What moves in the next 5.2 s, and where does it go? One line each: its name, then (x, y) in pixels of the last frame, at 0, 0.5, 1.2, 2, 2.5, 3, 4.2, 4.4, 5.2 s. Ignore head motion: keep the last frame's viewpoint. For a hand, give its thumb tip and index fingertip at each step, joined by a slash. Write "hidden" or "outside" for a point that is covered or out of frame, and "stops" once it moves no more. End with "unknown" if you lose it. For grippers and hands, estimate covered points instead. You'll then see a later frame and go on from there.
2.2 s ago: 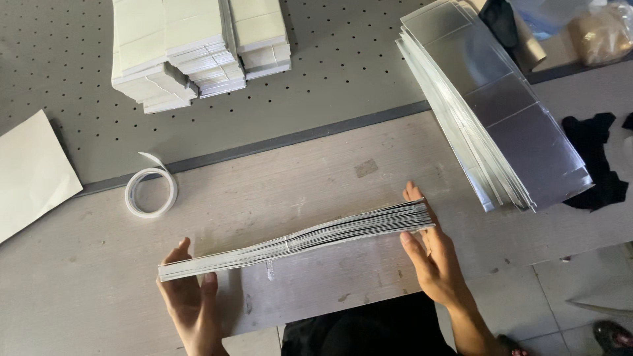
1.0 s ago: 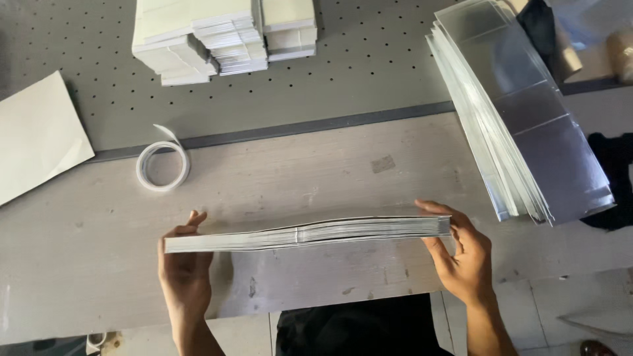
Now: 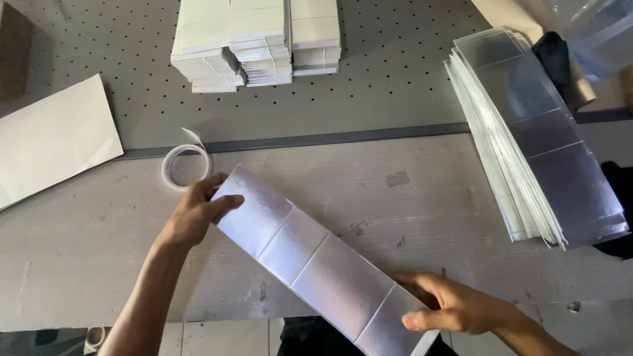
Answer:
bundle of silver and white card blanks: (318, 267) (385, 103) (325, 10) (320, 24) stops
thick stack of silver card blanks: (539, 136) (539, 136) (539, 136) (539, 136) (539, 136) (517, 131) (527, 136) (532, 133) (539, 137)
left hand: (238, 199)/(240, 192) (242, 135)/(274, 135) (276, 161)/(292, 157) (283, 173)/(295, 162) (287, 170)/(300, 166) stops
right hand: (408, 321)/(380, 280) (432, 202)/(415, 170) (334, 31)/(349, 26) (326, 60)/(328, 20) (428, 90)/(479, 47) (482, 133)/(565, 57) (513, 167)/(577, 92) (516, 150)/(572, 92) (534, 152)/(608, 96)

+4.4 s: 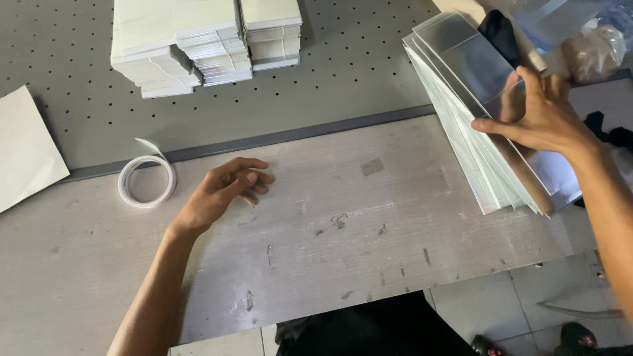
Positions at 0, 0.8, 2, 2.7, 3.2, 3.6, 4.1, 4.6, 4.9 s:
thick stack of silver card blanks: (490, 111) (498, 112) (519, 109) (307, 204) (313, 219) (325, 211) (328, 210) stops
left hand: (253, 174)/(267, 169) (254, 174)/(269, 167) (248, 157)/(276, 155) (219, 266)/(202, 219) (228, 271)/(187, 223) (242, 263)/(192, 218) (245, 261)/(196, 219) (253, 259)/(203, 220) (254, 257)/(202, 220)
right hand: (477, 128)/(521, 68) (494, 128)/(553, 69) (509, 154)/(537, 79) (369, 213)/(338, 196) (393, 215)/(448, 136) (424, 201)/(430, 143) (418, 204)/(432, 148) (452, 198)/(464, 167) (454, 199)/(462, 182)

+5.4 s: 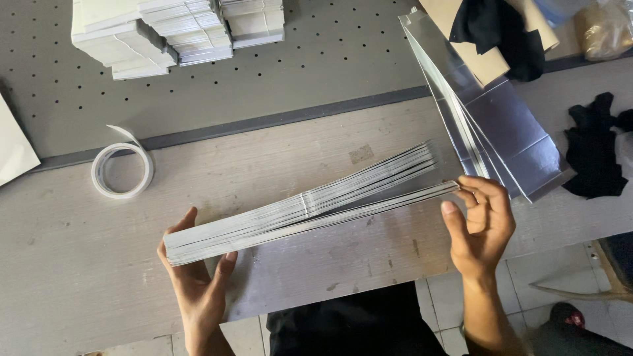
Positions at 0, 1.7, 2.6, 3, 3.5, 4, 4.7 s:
thick stack of silver card blanks: (309, 208) (248, 224) (184, 242) (249, 202) (246, 214) (272, 238) (300, 231)
left hand: (232, 252)/(185, 220) (155, 271)/(136, 265) (123, 223)/(115, 245) (24, 292)/(134, 221) (171, 275)/(143, 248) (193, 299)/(163, 270) (208, 289)/(168, 270)

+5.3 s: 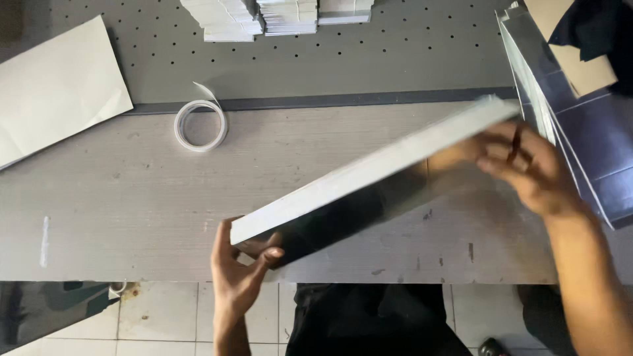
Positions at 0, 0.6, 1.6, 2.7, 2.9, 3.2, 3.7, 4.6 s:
thick stack of silver card blanks: (374, 183) (369, 132) (364, 120) stops
roll of white tape: (200, 126) (200, 126) (200, 126) (200, 126) (198, 125) (268, 174) (307, 173) (394, 275)
single silver card blank: hidden (369, 132) (364, 120) stops
left hand: (282, 249)/(257, 224) (358, 269)/(355, 233) (319, 217)/(313, 176) (266, 177)/(229, 136) (220, 152)/(206, 139) (266, 201)/(265, 196) (311, 207)/(319, 197) (363, 278)/(376, 239)
right hand: (484, 163)/(484, 133) (387, 33)/(387, 39) (423, 120)/(415, 97) (428, 217)/(439, 167) (363, 250)/(419, 185) (363, 241)/(413, 191) (374, 230)/(411, 185) (439, 283)/(411, 264)

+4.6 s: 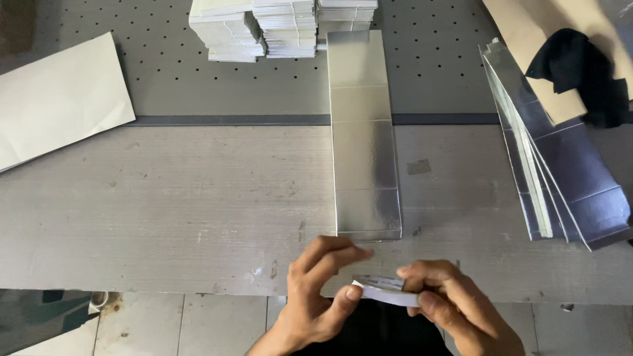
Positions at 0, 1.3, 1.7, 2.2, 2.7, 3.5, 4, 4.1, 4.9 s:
roll of white tape: (386, 290) (375, 270) (375, 269) hidden hidden (424, 266) (424, 270) stops
left hand: (356, 289)/(369, 253) (319, 238)/(343, 225) (333, 234)/(342, 225) (338, 236)/(344, 227) (340, 237)/(346, 230) (342, 235)/(346, 227) (372, 235)/(344, 228) (366, 230)/(348, 229) (404, 232)/(394, 190)
right hand: (428, 298)/(402, 280) (361, 231)/(378, 249) (362, 231)/(378, 249) (375, 237)/(392, 220) (401, 234)/(427, 247) (396, 232)/(424, 249) (393, 233)/(424, 249) (394, 232)/(424, 250) (411, 224)/(420, 256)

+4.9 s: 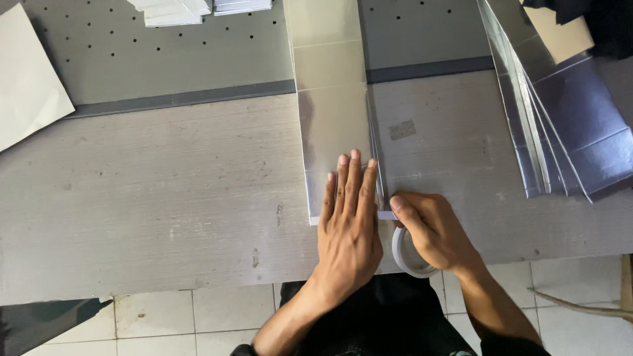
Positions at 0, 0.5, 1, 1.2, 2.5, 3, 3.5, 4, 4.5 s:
roll of white tape: (413, 251) (401, 240) (438, 253) (436, 253) (469, 232) (375, 236) hidden hidden hidden
single silver card blank: (333, 107) (334, 108) (336, 104) (328, 111) (430, 93) stops
left hand: (385, 210)/(371, 163) (374, 210)/(375, 167) (349, 221)/(358, 182) (332, 231)/(343, 199) (334, 220)/(328, 193) (306, 228)/(316, 201) (301, 225)/(316, 203) (302, 222)/(317, 203) (309, 220)/(317, 203)
right hand: (394, 198)/(406, 230) (372, 247)/(398, 242) (450, 218)/(446, 233) (444, 214)/(441, 230) (457, 183)/(481, 173) (347, 217)/(360, 231) (322, 216)/(337, 229) (320, 214)/(339, 229) (325, 213)/(336, 224)

